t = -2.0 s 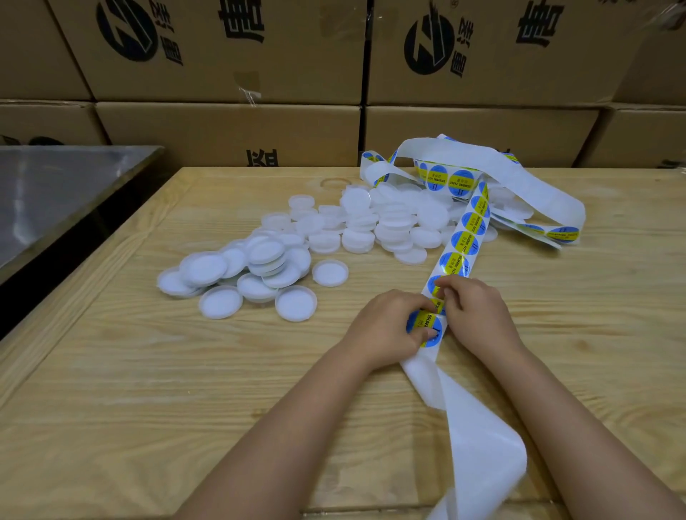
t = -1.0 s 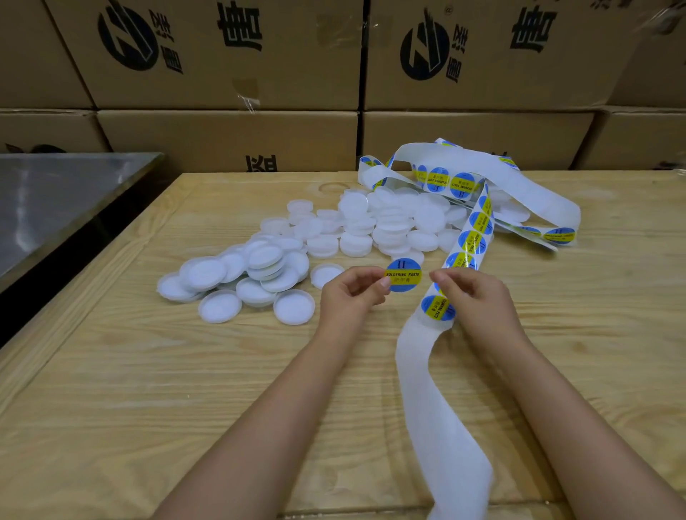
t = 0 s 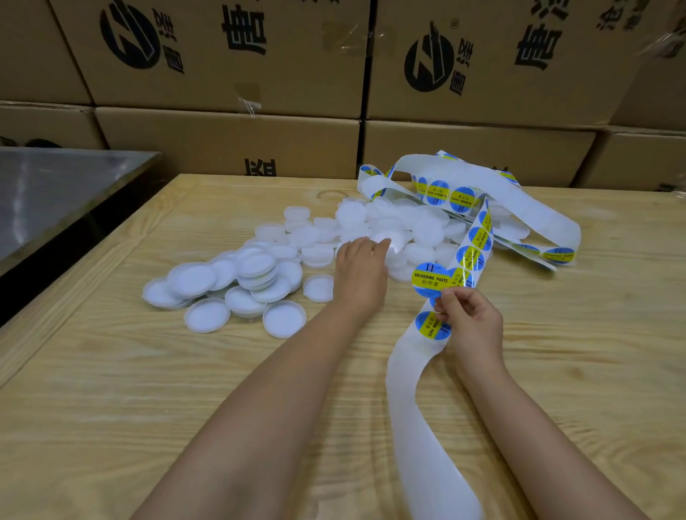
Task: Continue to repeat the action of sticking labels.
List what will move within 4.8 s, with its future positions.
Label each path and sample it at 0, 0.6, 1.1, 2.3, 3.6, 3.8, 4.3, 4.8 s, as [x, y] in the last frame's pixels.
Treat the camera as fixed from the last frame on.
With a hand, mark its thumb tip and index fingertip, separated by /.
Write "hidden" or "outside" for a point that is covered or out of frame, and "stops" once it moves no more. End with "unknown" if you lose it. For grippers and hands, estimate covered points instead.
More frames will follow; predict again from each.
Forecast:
round blue and yellow sticker: [431, 280] [446, 258] [448, 254] [400, 291] [403, 293] [403, 294] [403, 294] [417, 303]
white plastic disc lid: [390, 255] [384, 258] [411, 296] [398, 291] [401, 293] [402, 294] [403, 294] [416, 303]
left hand: [376, 264]/[385, 235] [371, 270]/[372, 269] [394, 291]/[401, 290] [383, 296]/[394, 289] [388, 295]/[394, 291] [388, 296]/[394, 290] [387, 295]/[396, 291] [402, 301]/[411, 298]
right hand: [445, 294]/[442, 295] [442, 285]/[450, 276] [419, 295]/[441, 265] [414, 289]/[412, 300] [417, 292]/[418, 306] [414, 295]/[419, 311] [411, 292]/[427, 288] [403, 285]/[422, 291]

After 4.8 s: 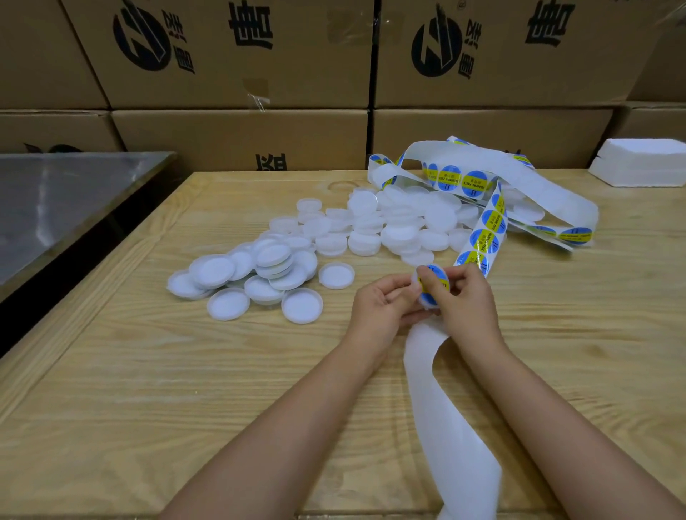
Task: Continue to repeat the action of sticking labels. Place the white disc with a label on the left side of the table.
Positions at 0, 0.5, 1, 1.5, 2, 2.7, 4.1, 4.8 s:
round blue and yellow sticker: [432, 285] [417, 278] [412, 283] hidden hidden hidden hidden hidden
white plastic disc lid: [431, 285] [417, 278] [412, 283] [317, 268] [233, 254] stops
round blue and yellow sticker: [441, 308] [441, 308] [441, 308] [446, 307] [434, 309] [428, 328] [442, 274] [441, 275]
round blue and yellow sticker: hidden hidden hidden [458, 285] [443, 287] [445, 285] [452, 306] [452, 306]
round blue and yellow sticker: hidden hidden hidden [468, 263] [454, 267] [459, 263] hidden hidden
left hand: [417, 284]/[426, 281] [396, 277]/[407, 279] [393, 274]/[405, 275] [231, 246]/[239, 243] [364, 264]/[372, 256] [424, 326]/[436, 298] [382, 275]/[373, 240] [374, 264]/[361, 250]
right hand: [418, 268]/[436, 274] [419, 281]/[427, 268] [436, 276]/[435, 267] [450, 297]/[459, 286] [419, 316]/[435, 289] [443, 288]/[447, 310] [452, 281]/[451, 288] [451, 283]/[452, 289]

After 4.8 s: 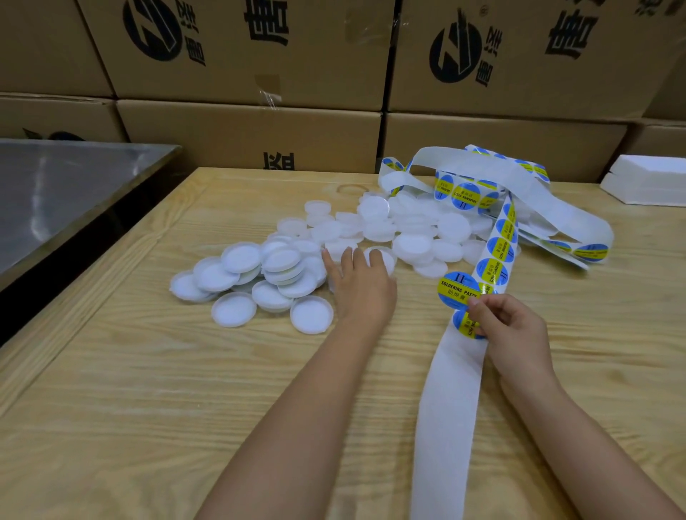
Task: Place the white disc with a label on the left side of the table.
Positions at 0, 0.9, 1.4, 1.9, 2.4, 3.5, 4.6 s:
round blue and yellow sticker: [459, 289] [441, 242] [429, 276] [415, 290] [413, 294] [430, 303] [399, 280]
white plastic disc lid: [379, 261] [405, 290] [404, 290] [413, 293] [414, 294] [430, 303] [400, 280]
left hand: [386, 273]/[372, 258] [394, 290]/[379, 264] [388, 289]/[395, 282] [394, 290]/[406, 289] [396, 289]/[408, 291] [415, 301]/[424, 299] [379, 272]/[391, 275]
right hand: [469, 298]/[471, 305] [415, 293]/[437, 255] [441, 279]/[434, 286] [428, 284]/[426, 296] [423, 289]/[425, 301] [429, 276]/[448, 292] [464, 269]/[471, 266]

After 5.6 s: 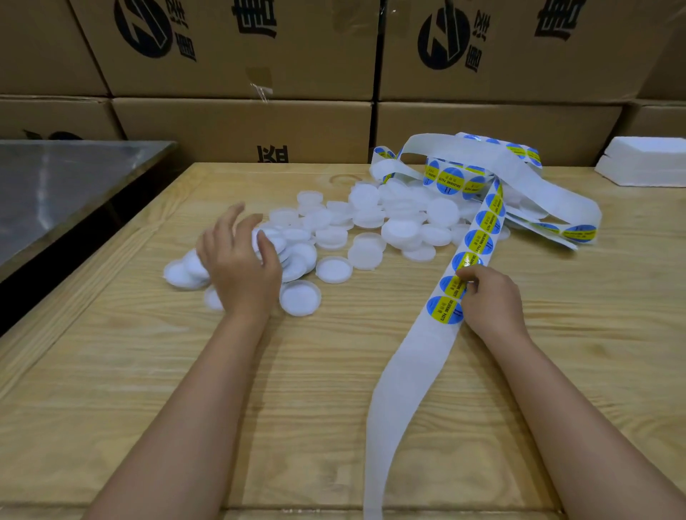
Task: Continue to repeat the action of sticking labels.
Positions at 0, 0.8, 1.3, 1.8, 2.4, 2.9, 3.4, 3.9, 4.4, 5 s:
long backing strip of round labels: [452, 292] [439, 294] [442, 282] [440, 288] stops
round blue and yellow sticker: [445, 310] [426, 318] [417, 287] [402, 261] [425, 254] [413, 235] [418, 224] [399, 272] [399, 276] [395, 279]
white plastic disc lid: [366, 255] [366, 255] [366, 255] [366, 255] [382, 279] [393, 273] [397, 272] [397, 276] stops
round blue and yellow sticker: [454, 286] [438, 294] [436, 295] [435, 295] [435, 295] hidden hidden hidden hidden hidden
left hand: [259, 234]/[258, 221] [420, 312]/[432, 288] [398, 281]/[402, 279] [383, 265]/[389, 258] [390, 283]/[375, 275] [412, 291]/[391, 243] [375, 266]/[388, 261] [377, 265]/[391, 262] [382, 269]/[393, 266] [380, 274]/[384, 269]
right hand: [477, 289]/[459, 271] [456, 283]/[437, 279] [444, 288]/[438, 278] [416, 266]/[416, 269] [438, 258]/[437, 263] [407, 269]/[418, 247] [417, 256]/[428, 240] [412, 264]/[414, 279] [411, 269]/[414, 284] [406, 272]/[415, 284]

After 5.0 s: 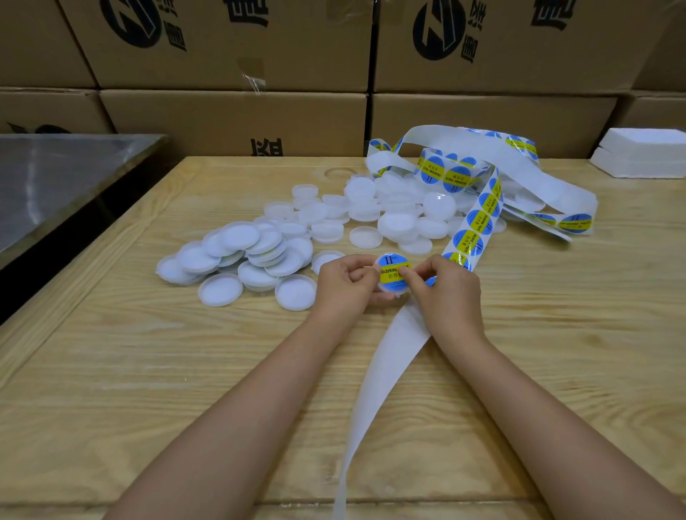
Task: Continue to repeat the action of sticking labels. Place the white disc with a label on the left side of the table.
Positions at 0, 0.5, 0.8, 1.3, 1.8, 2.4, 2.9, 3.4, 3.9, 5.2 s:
round blue and yellow sticker: [392, 272] [397, 269] [408, 282] [394, 264] [395, 273] hidden hidden hidden hidden hidden
white plastic disc lid: [392, 273] [397, 269] [408, 282] [394, 265] [395, 274] [246, 228] [252, 233] stops
round blue and yellow sticker: hidden hidden hidden hidden hidden [429, 287] [427, 291] [425, 315] [421, 310] [426, 248]
left hand: [377, 267]/[381, 262] [378, 264]/[385, 259] [395, 271]/[405, 264] [372, 253]/[382, 252] [375, 257]/[385, 256] [252, 230]/[251, 226] [250, 224]/[248, 211] [429, 302]/[423, 294] [423, 303]/[421, 288] [385, 263]/[374, 227]
right hand: [403, 265]/[412, 277] [397, 265]/[407, 252] [409, 254]/[425, 272] [386, 268]/[403, 254] [412, 256]/[413, 261] [440, 274]/[444, 272] [439, 275]/[439, 272] [440, 252]/[442, 288] [437, 252]/[435, 286] [439, 251]/[437, 256]

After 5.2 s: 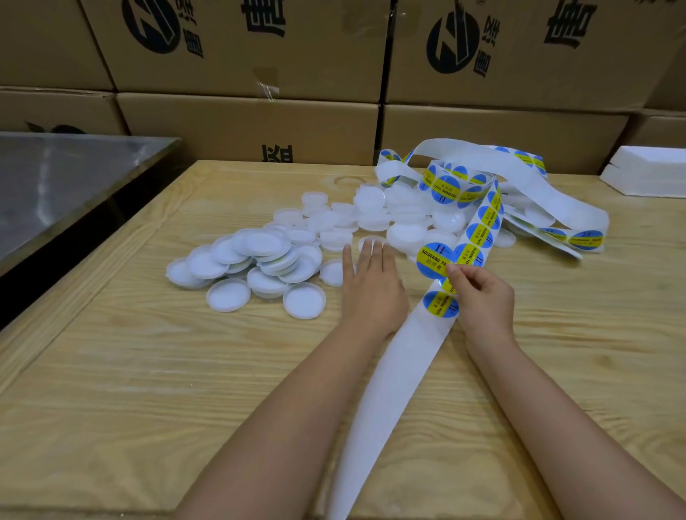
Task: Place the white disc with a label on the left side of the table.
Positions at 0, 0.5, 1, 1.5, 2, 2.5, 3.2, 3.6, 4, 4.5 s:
round blue and yellow sticker: [436, 261] [437, 258] [446, 232] [439, 224] [423, 261] [407, 279] [409, 282] [411, 281] [414, 273] [429, 284]
white plastic disc lid: [372, 247] [400, 274] [408, 269] [413, 276] [397, 271] [406, 279] [409, 282] [411, 281] [412, 273] [428, 284]
left hand: [394, 274]/[384, 238] [395, 278]/[402, 276] [390, 274]/[398, 263] [392, 267]/[408, 274] [376, 274]/[392, 271] [385, 277]/[401, 277] [395, 276]/[404, 277] [401, 279]/[402, 276] [405, 277]/[406, 272] [419, 283]/[425, 281]
right hand: [449, 264]/[447, 269] [449, 262]/[447, 268] [413, 278]/[443, 245] [426, 281]/[439, 235] [432, 263]/[431, 269] [417, 274]/[418, 285] [420, 274]/[421, 287] [417, 275]/[425, 287] [420, 269]/[425, 270] [440, 259]/[444, 275]

